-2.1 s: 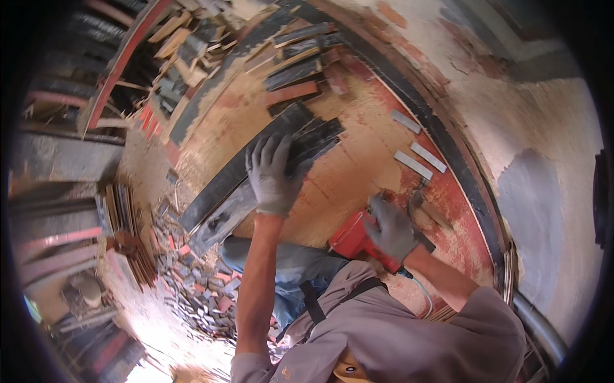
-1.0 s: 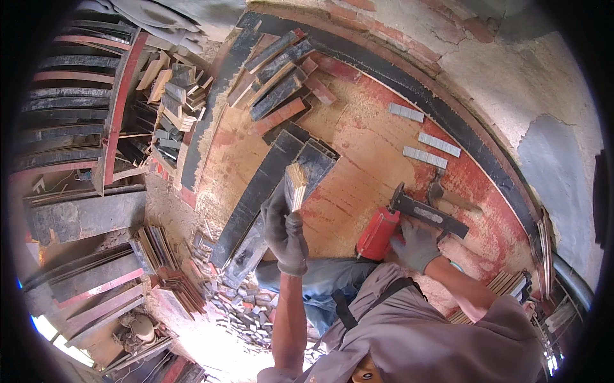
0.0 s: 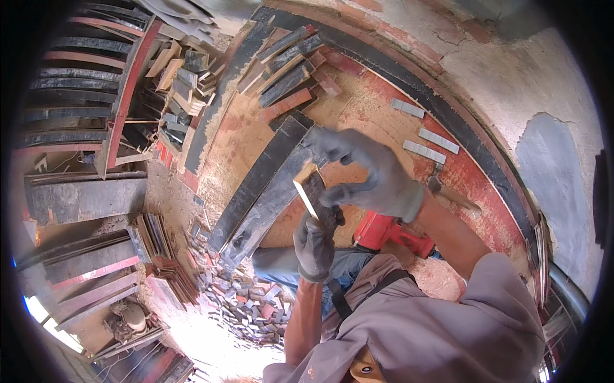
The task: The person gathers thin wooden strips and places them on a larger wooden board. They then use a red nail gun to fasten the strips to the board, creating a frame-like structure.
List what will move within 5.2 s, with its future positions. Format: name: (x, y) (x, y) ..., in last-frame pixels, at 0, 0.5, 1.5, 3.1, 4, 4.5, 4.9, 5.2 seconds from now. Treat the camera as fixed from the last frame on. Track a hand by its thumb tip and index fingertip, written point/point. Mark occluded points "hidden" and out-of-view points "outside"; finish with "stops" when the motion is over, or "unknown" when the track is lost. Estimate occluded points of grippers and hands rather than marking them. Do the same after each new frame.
red nail gun: (391, 231) (391, 231) (391, 231) (402, 232) (398, 229) (399, 225) (411, 173) (384, 157)
short black wood strip: (315, 193) (321, 196) (308, 157) (308, 160) (310, 155) (312, 157) (313, 152) (312, 151)
left hand: (311, 225)/(328, 201) (311, 225)/(327, 206) (303, 177)/(290, 157) (310, 173)/(291, 151) (309, 174)/(294, 153) (312, 174)/(297, 153) stops
right hand: (328, 172)/(326, 141) (327, 172)/(329, 157) (392, 244)/(406, 208) (392, 254)/(397, 228) (390, 259)/(395, 230) (392, 256)/(400, 225) (422, 222)/(416, 197) (397, 189)/(389, 167)

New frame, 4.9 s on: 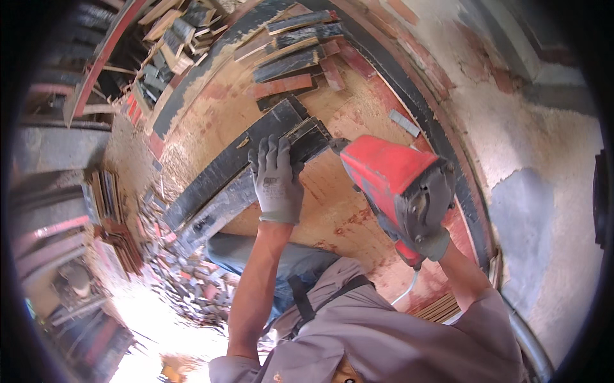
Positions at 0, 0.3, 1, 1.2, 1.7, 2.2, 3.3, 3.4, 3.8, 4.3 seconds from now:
red nail gun: (395, 190) (382, 177) (349, 193) (325, 205) (331, 205) (378, 230) (354, 258) stops
short black wood strip: (301, 146) (307, 142) (298, 144) (300, 145) (301, 145) (299, 136) (291, 122) (288, 126) (284, 124) (212, 118)
long dark wood strip: (245, 190) (245, 190) (245, 190) (245, 190) (245, 190) (242, 191) (275, 195) (275, 196) (247, 187) (183, 143)
long speckled black board: hidden hidden hidden hidden hidden (268, 186) (284, 212) (284, 215) (343, 222) (308, 204)
left hand: (295, 164)/(284, 138) (297, 165)/(287, 140) (280, 180)/(258, 158) (283, 180)/(262, 157) (284, 182)/(261, 154) (276, 185)/(257, 152) (286, 251)/(274, 213) (284, 259)/(275, 221) (234, 258)/(227, 216) (219, 159)/(173, 122)
right hand: (393, 237)/(391, 212) (385, 206)/(382, 182) (369, 209)/(374, 211) (351, 217)/(348, 206) (361, 207)/(358, 189) (381, 238)/(385, 216) (261, 285)/(259, 244) (264, 291)/(259, 252) (301, 278)/(289, 253) (277, 255)/(269, 238)

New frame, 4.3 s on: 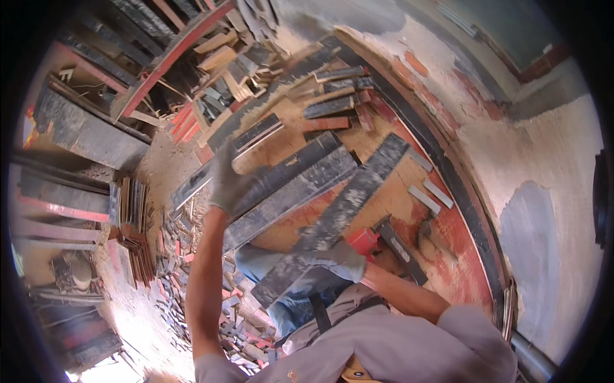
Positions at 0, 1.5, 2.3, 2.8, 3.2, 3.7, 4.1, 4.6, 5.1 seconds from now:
red nail gun: (376, 247) (376, 247) (363, 257) (372, 249) (394, 249) (401, 212) (404, 207) (380, 204) (370, 197)
long speckled black board: (336, 218) (295, 209) hidden hidden hidden hidden hidden hidden hidden
short faded red wood strip: (364, 117) (323, 181) (327, 180) (326, 180) (328, 180) (327, 181) (330, 179) (326, 180) (324, 180)
left hand: (267, 169)/(235, 132) (322, 206)/(297, 166) (312, 198)/(309, 177) (315, 198)/(308, 178) (315, 197)/(308, 177) (315, 198)/(312, 177) (319, 197)/(313, 174) (306, 202)/(293, 184) (305, 203)/(294, 187)
right hand: (305, 258)/(299, 244) (354, 168)/(345, 155) (357, 279)/(375, 251) (362, 272)/(384, 239) (378, 272)/(388, 248) (391, 248)/(387, 221) (400, 239)/(394, 218) (381, 238)/(377, 213) (373, 227)/(369, 209)

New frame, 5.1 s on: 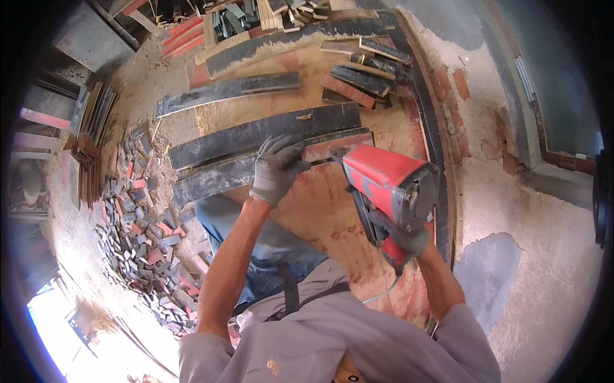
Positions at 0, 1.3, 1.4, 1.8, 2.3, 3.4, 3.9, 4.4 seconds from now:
red nail gun: (389, 191) (378, 244) (378, 244) (378, 244) (378, 244) (378, 244) (378, 244) (370, 234)
long speckled black board: hidden (320, 192) (328, 191) (357, 224) (311, 171) (276, 167) stops
short faded red wood strip: (332, 148) (355, 114) (375, 124) (321, 110) (265, 102) stops
long dark wood strip: (254, 170) (306, 183) (315, 177) (253, 152) (220, 114) stops
short black wood strip: (361, 80) (361, 80) (361, 80) (361, 80) (361, 80) (362, 155) (341, 148) (337, 143)
long dark wood strip: hidden (355, 166) (355, 166) (355, 166) (355, 166) (355, 166) (292, 164) (279, 163)
left hand: (308, 166)/(303, 145) (358, 185)/(343, 150) (350, 215)/(341, 163) (280, 191)/(268, 136) (331, 202)/(332, 148) (370, 193)/(362, 144) (327, 165)/(332, 141) (329, 157)/(331, 134)
right hand: (374, 219)/(376, 199) (284, 240)/(293, 213) (282, 236)/(288, 214) (313, 257)/(311, 231) (259, 221)/(259, 211) (362, 191)/(355, 178) (349, 259)/(364, 240) (334, 254)/(359, 231)

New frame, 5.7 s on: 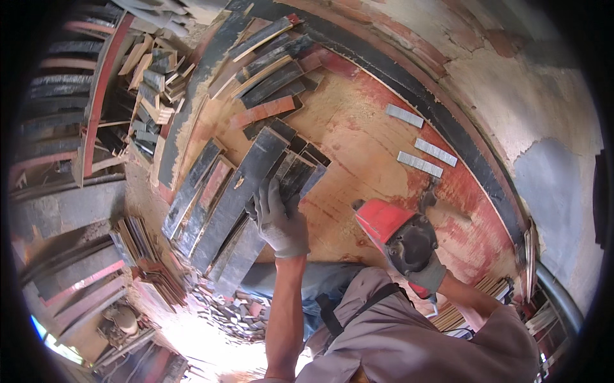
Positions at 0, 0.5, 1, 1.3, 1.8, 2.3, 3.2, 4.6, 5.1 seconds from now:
red nail gun: (397, 237) (355, 215) (303, 266) (272, 288) (318, 249) (384, 254) (383, 253) (391, 245) (390, 244)
short black wood strip: (291, 182) (294, 180) (290, 189) (284, 195) (285, 186) (277, 175) (190, 148) stops
long dark wood strip: (251, 235) (266, 227) (266, 227) (266, 227) (266, 227) (252, 226) (179, 182) stops
short orange-red wood strip: (263, 112) (263, 112) (263, 112) (263, 112) (263, 112) (263, 112) (266, 111) (298, 183) (298, 181)
left hand: (289, 198)/(276, 179) (295, 196)/(279, 173) (291, 209)/(260, 195) (283, 220)/(256, 209) (286, 219)/(257, 205) (269, 225)/(246, 206) (250, 123)/(248, 104) (294, 201)/(278, 188) (295, 203)/(277, 189)
right hand: (390, 262)/(391, 236) (399, 227)/(387, 199) (376, 228)/(366, 211) (349, 239)/(344, 228) (363, 224)/(356, 198) (396, 243)/(393, 217) (390, 253)/(391, 227) (388, 279)/(392, 223) (388, 256)/(391, 234)

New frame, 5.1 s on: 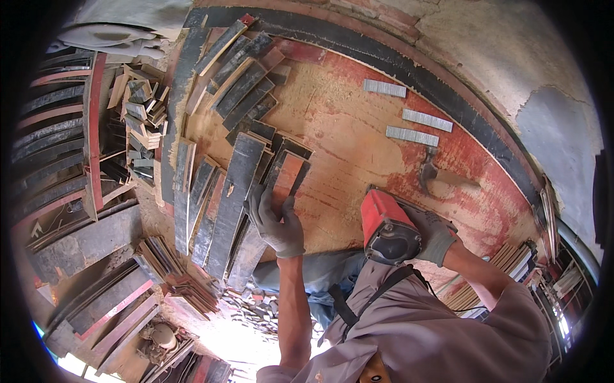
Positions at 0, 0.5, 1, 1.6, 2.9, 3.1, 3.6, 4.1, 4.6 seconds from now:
red nail gun: (389, 228) (389, 228) (395, 224) (376, 187) (388, 223) (378, 225) (348, 271) stops
long speckled black board: hidden hidden hidden hidden hidden hidden (294, 205) (338, 219) (286, 211)
short orange-red wood strip: (286, 178) (287, 178) (288, 178) (288, 181) (283, 177) (268, 173) (279, 179) (229, 193) (155, 186)
long dark wood strip: (256, 230) (256, 230) (256, 230) (256, 230) (254, 241) (246, 235) (255, 242) (228, 248) (162, 237)
left hand: (290, 199)/(268, 189) (289, 199)/(269, 189) (291, 197)/(272, 188) (296, 194)/(274, 186) (273, 219)/(249, 200) (263, 220)/(242, 202) (283, 238)/(255, 210) (246, 265)/(224, 228) (298, 236)/(265, 209)
right hand: (394, 237)/(394, 214) (394, 256)/(392, 206) (392, 249)/(386, 218) (399, 218)/(384, 193) (398, 218)/(390, 198) (393, 232)/(394, 204) (298, 254)/(291, 224) (316, 269)/(292, 254) (291, 267)/(278, 262)

